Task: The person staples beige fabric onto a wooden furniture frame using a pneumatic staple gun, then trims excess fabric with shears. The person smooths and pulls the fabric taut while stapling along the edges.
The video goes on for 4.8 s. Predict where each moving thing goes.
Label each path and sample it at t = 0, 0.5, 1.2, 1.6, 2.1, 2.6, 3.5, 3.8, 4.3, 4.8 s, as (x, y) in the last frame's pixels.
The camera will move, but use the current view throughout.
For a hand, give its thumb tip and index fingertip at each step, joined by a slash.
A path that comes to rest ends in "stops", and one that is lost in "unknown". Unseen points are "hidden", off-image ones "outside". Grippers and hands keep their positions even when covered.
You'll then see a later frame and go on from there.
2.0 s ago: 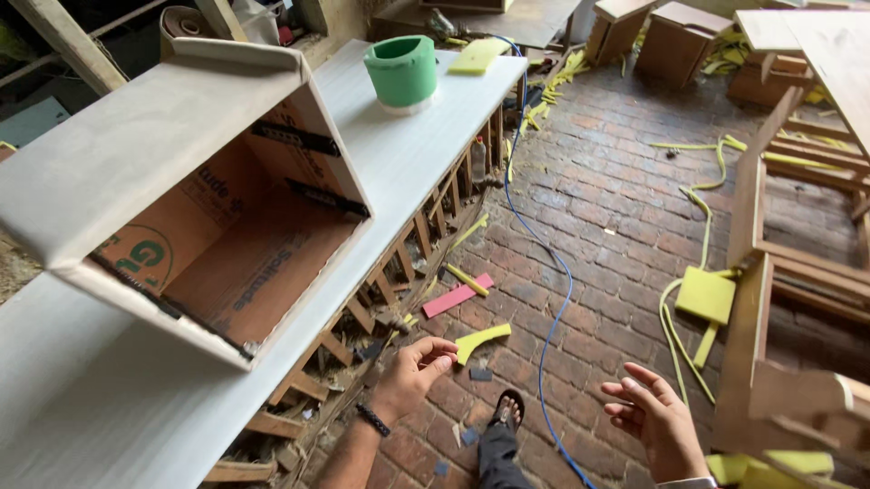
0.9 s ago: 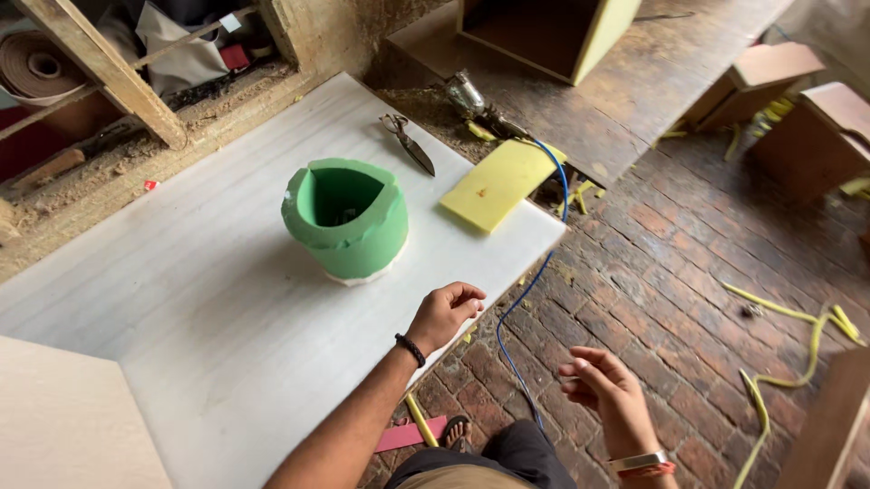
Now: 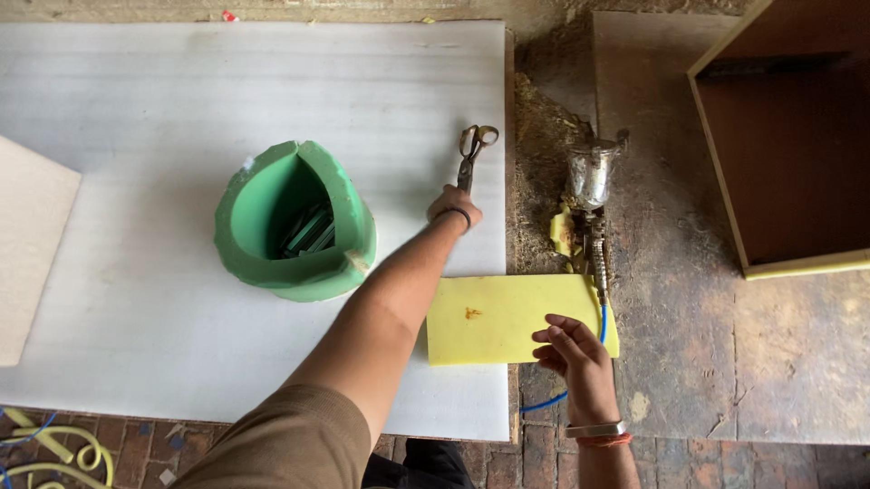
large metal shears: (469, 159) (386, 318) outside outside outside outside outside outside outside outside
left hand: (469, 203)/(458, 199) (342, 342)/(352, 331) outside outside outside outside outside outside outside outside
right hand: (555, 329)/(548, 318) (462, 273)/(463, 253) outside outside outside outside outside outside outside outside

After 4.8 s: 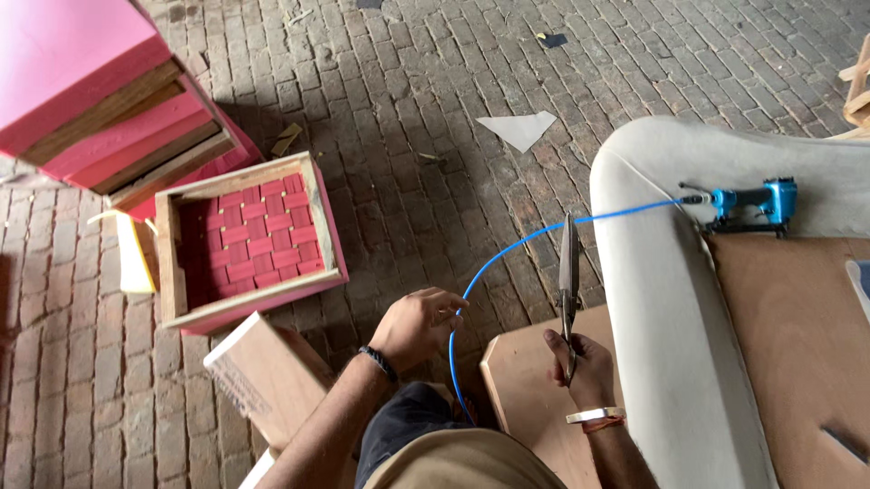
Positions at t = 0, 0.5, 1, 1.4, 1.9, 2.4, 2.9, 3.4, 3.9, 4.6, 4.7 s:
large metal shears: (568, 296) (550, 237) (529, 248) (538, 215) (502, 203) (483, 279) (510, 316) (528, 336) (569, 313) (574, 287) (569, 288)
long beige fabric strip: hidden hidden hidden hidden hidden hidden (588, 235) (599, 240) (609, 240) (600, 243) (601, 245)
left hand: (455, 322)/(461, 307) (456, 208)/(462, 206) (520, 178)/(525, 184) (528, 146)/(531, 154) (549, 150)/(555, 160) (566, 232)/(590, 242) (578, 233)/(573, 243) (590, 238)/(584, 246) (597, 240)/(591, 248) (587, 241)/(585, 248) (588, 244)/(581, 245)
right hand: (549, 333)/(554, 355) (522, 253)/(519, 270) (500, 245)/(494, 262) (508, 208)/(504, 229) (478, 181)/(472, 205) (460, 255)/(463, 279) (479, 292)/(487, 321) (497, 318)/(507, 341) (550, 299)/(567, 319) (544, 274)/(543, 296) (539, 274)/(546, 297)

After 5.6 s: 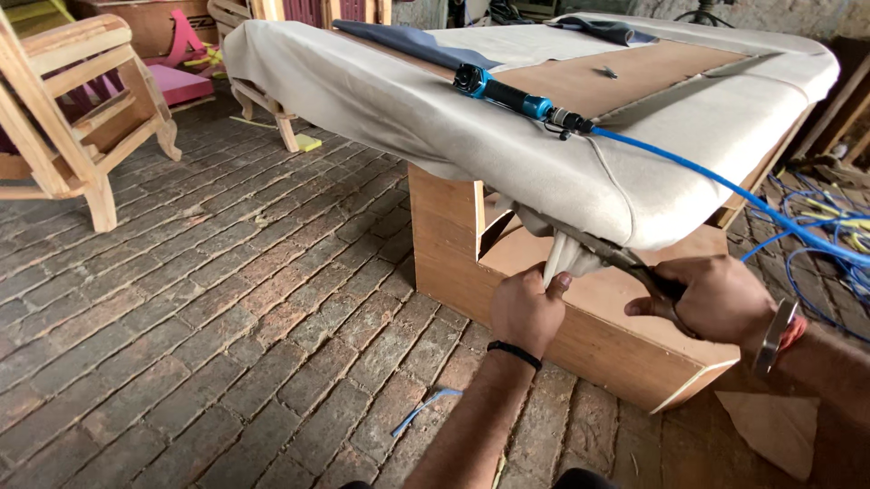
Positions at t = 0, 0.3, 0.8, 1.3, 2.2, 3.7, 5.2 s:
large metal shears: (618, 255) (646, 266) (630, 269) (611, 265) (573, 234) (480, 242) (447, 249)
long beige fabric strip: (565, 257) (571, 267) (559, 291) (566, 317) (559, 357) (459, 253) (406, 232)
left hand: (569, 273)/(557, 274) (572, 285)/(558, 290) (556, 317)/(557, 318) (560, 361)/(560, 362) (546, 411)/(545, 413) (454, 238)/(461, 240) (409, 199)/(415, 212)
right hand: (625, 309)/(655, 299) (652, 319)/(691, 309) (644, 325)/(676, 328) (615, 319)/(658, 337) (571, 274)/(614, 299) (481, 285)/(504, 314) (431, 278)/(462, 292)

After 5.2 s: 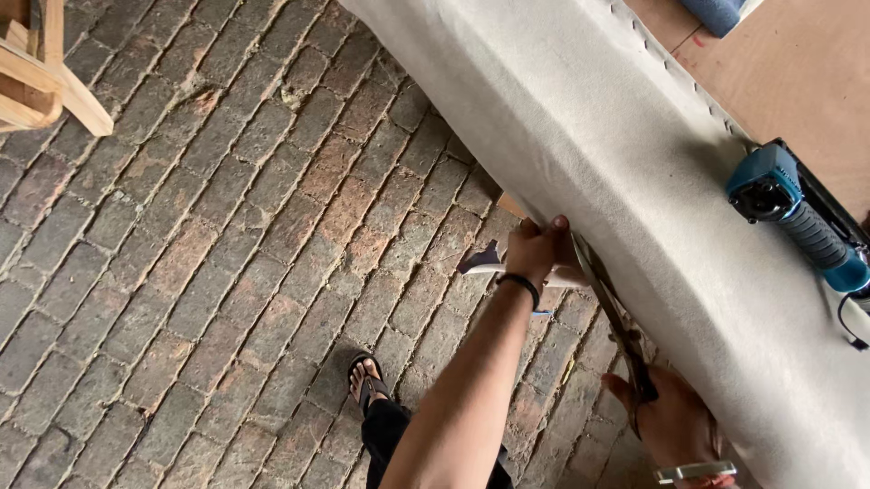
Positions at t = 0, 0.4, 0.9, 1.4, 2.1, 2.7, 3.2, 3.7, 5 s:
large metal shears: (614, 319) (599, 312) (542, 232) (515, 186) (512, 181) (462, 158) (422, 107) (373, 45) outside
long beige fabric strip: (555, 269) (535, 263) (521, 246) (503, 237) (452, 141) (430, 179) (426, 178) (424, 183) (196, 147)
left hand: (560, 220)/(559, 225) (544, 234)/(541, 245) (525, 244)/(525, 242) (502, 258)/(502, 259) (440, 151)/(423, 130) (430, 143)/(439, 138) (421, 147)/(426, 151) (402, 168)/(412, 171) (136, 190)/(140, 179)
right hand: (607, 378)/(641, 402) (586, 358)/(620, 365) (536, 293)/(568, 308) (503, 232)/(532, 248) (491, 225)/(521, 247) (448, 218)/(485, 210) (412, 155)/(454, 166) (365, 98)/(407, 117) outside/(225, 3)

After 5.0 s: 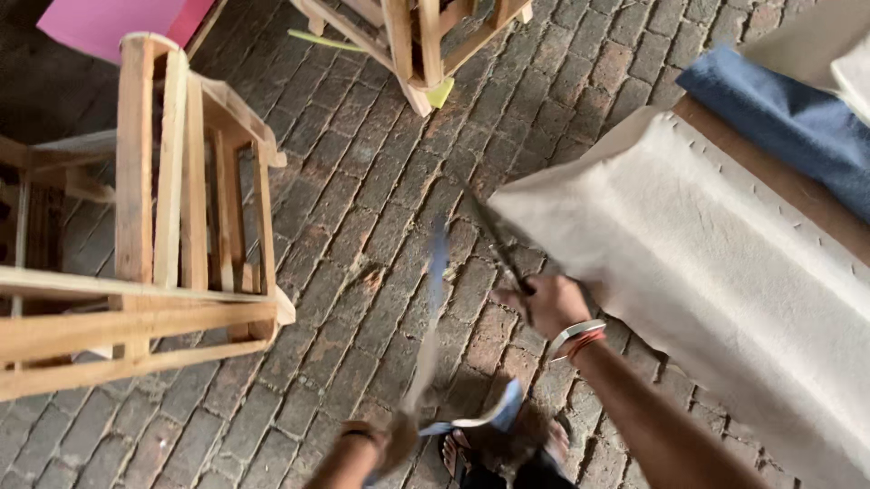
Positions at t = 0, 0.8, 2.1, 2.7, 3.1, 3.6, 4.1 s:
large metal shears: (506, 255) (579, 338) (490, 305) (542, 222) (576, 182) (621, 161) (839, 268)
long beige fabric strip: (421, 374) (410, 355) stops
short beige fabric strip: hidden (558, 197) (552, 222) (555, 203) (557, 183) (532, 168) (495, 118)
left hand: (400, 448)/(385, 419) (541, 208)/(532, 215) (533, 238)/(522, 247) (512, 229)/(504, 229) (504, 203)/(495, 212) (480, 164)/(484, 171) (506, 144)/(488, 114)
right hand: (496, 294)/(513, 308) (543, 385)/(552, 406) (442, 321)/(429, 346) (506, 232)/(488, 256) (547, 187)/(521, 211) (584, 155)/(562, 200) (754, 256)/(731, 272)

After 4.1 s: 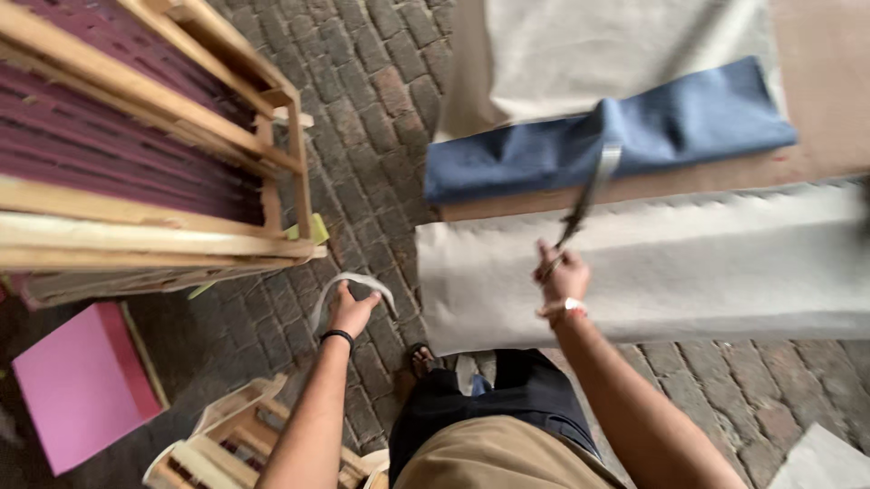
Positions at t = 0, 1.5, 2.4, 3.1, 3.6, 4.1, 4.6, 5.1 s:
large metal shears: (576, 217) (743, 201) stops
left hand: (374, 289)/(348, 280) (760, 338)/(780, 287) outside outside outside outside outside outside
right hand: (542, 236)/(542, 254) (796, 429)/(785, 420) outside outside outside outside outside outside

